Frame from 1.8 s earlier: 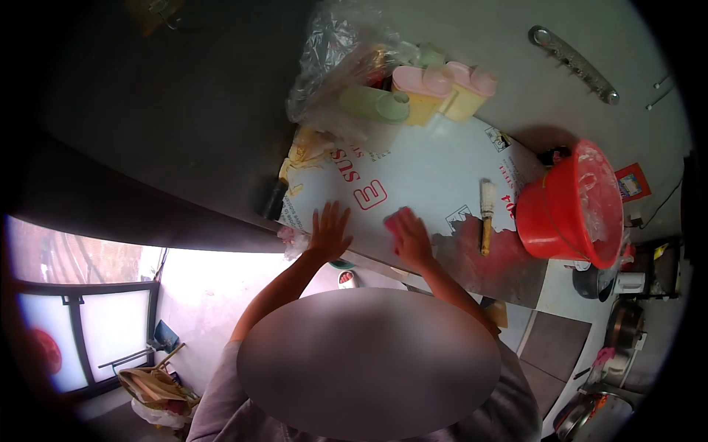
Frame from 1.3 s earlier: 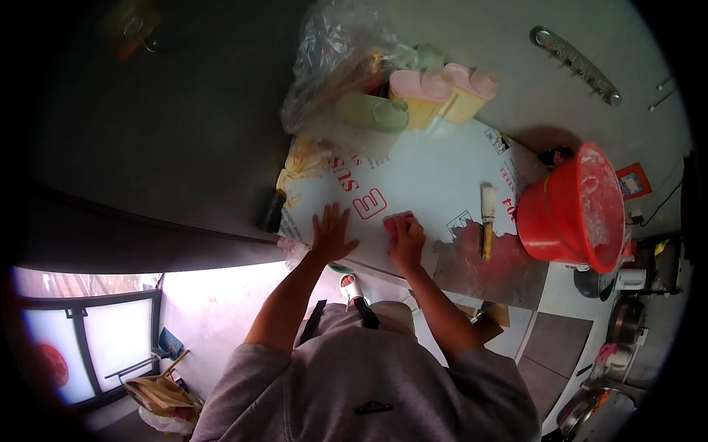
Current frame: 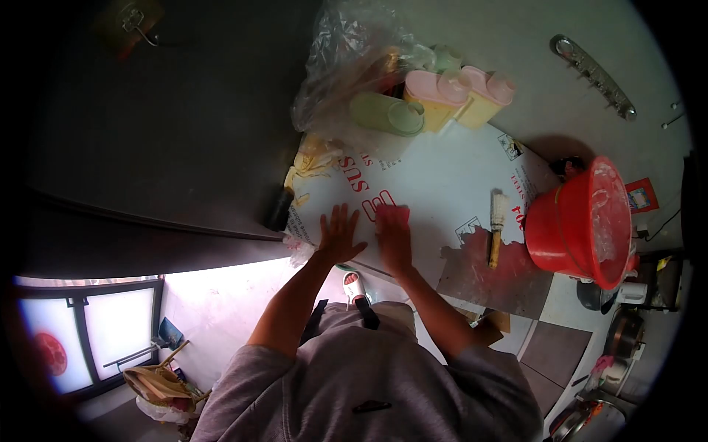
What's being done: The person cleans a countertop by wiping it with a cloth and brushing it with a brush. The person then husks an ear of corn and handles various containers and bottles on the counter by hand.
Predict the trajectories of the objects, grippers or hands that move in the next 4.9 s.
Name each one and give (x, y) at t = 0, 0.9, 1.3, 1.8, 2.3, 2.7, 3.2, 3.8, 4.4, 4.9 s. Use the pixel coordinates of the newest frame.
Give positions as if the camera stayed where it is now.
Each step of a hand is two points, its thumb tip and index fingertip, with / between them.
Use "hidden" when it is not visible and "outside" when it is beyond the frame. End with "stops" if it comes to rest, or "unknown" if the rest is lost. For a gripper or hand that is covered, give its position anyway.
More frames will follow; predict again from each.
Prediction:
pink cloth: (393, 215) (382, 205) (377, 195) (390, 199) (411, 216) (435, 231) (426, 229) (461, 164) (437, 181) (472, 152)
right hand: (377, 234)/(379, 213) (379, 222)/(373, 208) (370, 206)/(367, 191) (389, 211)/(384, 198) (405, 232)/(402, 217) (427, 247)/(428, 229) (423, 244)/(423, 222) (455, 178)/(457, 161) (437, 193)/(433, 180) (469, 160)/(468, 150)

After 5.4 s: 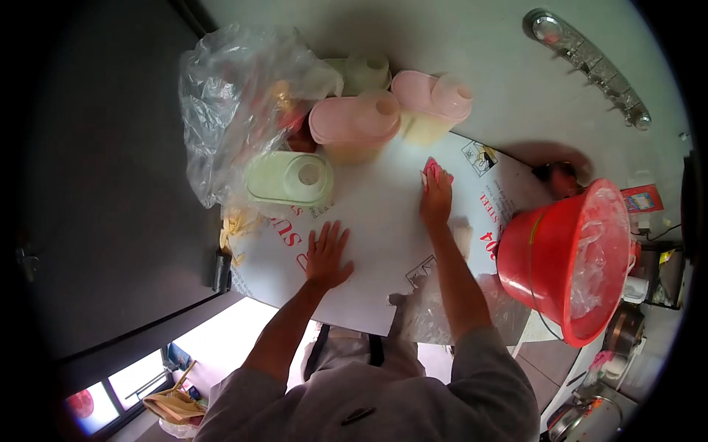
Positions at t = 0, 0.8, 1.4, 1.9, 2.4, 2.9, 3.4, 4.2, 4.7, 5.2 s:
pink cloth: (433, 170) (437, 174) (424, 191) (431, 180) (433, 188) (425, 197) (421, 199) (397, 270) (388, 264) (335, 291)
right hand: (427, 186)/(428, 173) (431, 188)/(431, 174) (427, 199)/(425, 187) (429, 190)/(431, 177) (425, 203)/(428, 189) (419, 207)/(422, 191) (415, 211)/(417, 196) (418, 261)/(418, 244) (380, 277)/(386, 259) (347, 303)/(334, 290)

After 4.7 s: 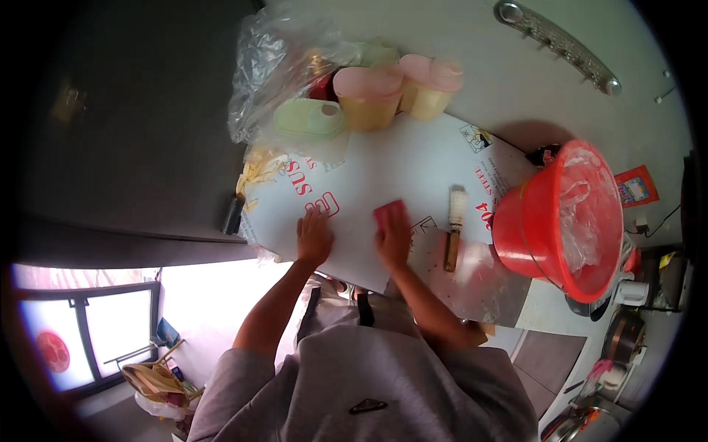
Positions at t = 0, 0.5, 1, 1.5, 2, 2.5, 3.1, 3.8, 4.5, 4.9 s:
pink cloth: (389, 215) (337, 238) (336, 246) (328, 256) (344, 263) (335, 271) (320, 262) (282, 247) (324, 266) (298, 246)
left hand: (331, 236)/(326, 213) (321, 254)/(311, 220) (318, 250)/(312, 219) (290, 293)/(283, 271) (290, 294)/(285, 274) (295, 278)/(282, 250) (283, 275)/(271, 250) (279, 277)/(271, 250) (278, 279)/(273, 251) unknown
right hand: (381, 229)/(388, 210) (347, 252)/(337, 236) (350, 255)/(338, 246) (332, 271)/(326, 255) (347, 271)/(343, 253) (344, 283)/(331, 273) (324, 274)/(317, 265) (291, 258)/(284, 253) (331, 277)/(322, 271) (306, 261)/(298, 255)

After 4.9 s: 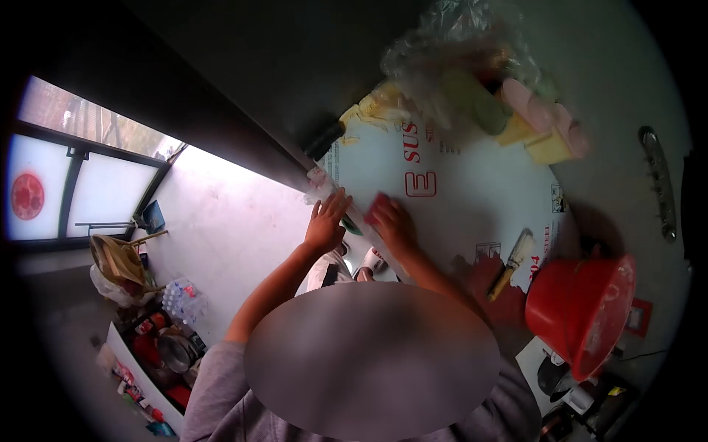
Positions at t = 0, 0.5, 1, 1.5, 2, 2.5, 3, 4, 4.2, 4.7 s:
pink cloth: (379, 208) (360, 201) (381, 207) (389, 211) (385, 211) (414, 246) (429, 259) (424, 240) (424, 239) (425, 254)
right hand: (378, 227)/(375, 217) (362, 215)/(358, 206) (384, 224)/(381, 208) (389, 227)/(386, 214) (386, 226)/(383, 214) (416, 260)/(414, 248) (432, 267)/(431, 256) (429, 250)/(427, 237) (427, 250)/(426, 236) (428, 263)/(427, 249)

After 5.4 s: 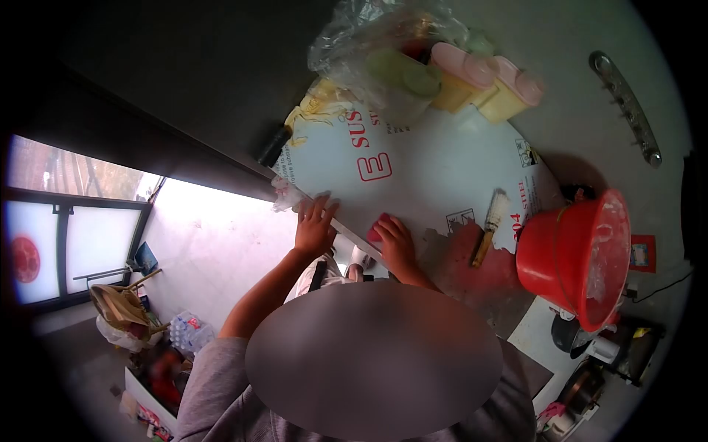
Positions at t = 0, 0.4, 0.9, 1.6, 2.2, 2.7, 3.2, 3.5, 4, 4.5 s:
pink cloth: (381, 228) (377, 238) (367, 227) (351, 204) (350, 215) (336, 179) (347, 180) stops
black cylindrical roll: (274, 146) (274, 146) (274, 146) (274, 146) (274, 146) (274, 145) (292, 153) (299, 162) (332, 179) (355, 196)
left hand: (330, 227)/(336, 204) (330, 232)/(333, 205) (332, 233)/(334, 206) (324, 223)/(325, 193) (314, 223)/(320, 192) (280, 181)/(266, 157) (290, 173)/(277, 162) (299, 185)/(289, 166) (320, 183)/(311, 165) (337, 187)/(336, 176)
right hand: (383, 240)/(377, 227) (381, 252)/(375, 240) (371, 239)/(364, 227) (351, 215)/(347, 196) (353, 225)/(345, 212) (330, 183)/(326, 167) (298, 171)/(305, 155) (295, 172)/(305, 160) (335, 190)/(338, 174) (370, 202)/(365, 189)

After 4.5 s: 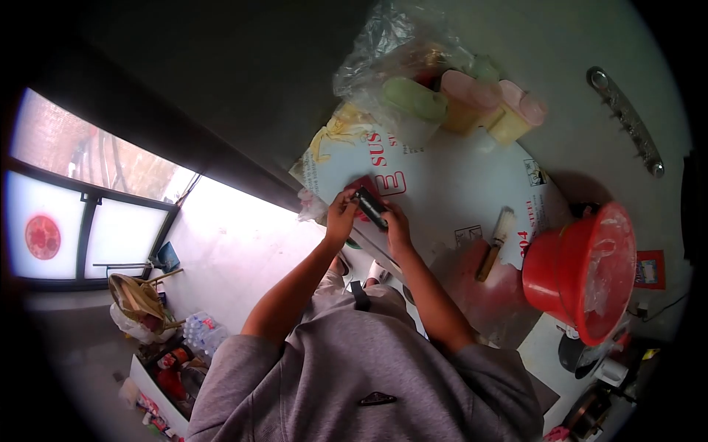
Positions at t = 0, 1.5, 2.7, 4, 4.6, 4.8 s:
pink cloth: (363, 189) (363, 189) (363, 189) (363, 189) (359, 193) (350, 198)
black cylindrical roll: (372, 209) (320, 250) (490, 313) (487, 290) stops
left hand: (355, 199)/(355, 190) (318, 265)/(310, 244) (467, 320)/(486, 303) (427, 274)/(435, 253) (304, 217)/(301, 193) (302, 203)/(300, 181)
right hand: (383, 213)/(381, 203) (319, 261)/(344, 239) (487, 319)/(501, 320) (454, 286)/(472, 277) (343, 203)/(345, 185) (339, 205)/(338, 196)

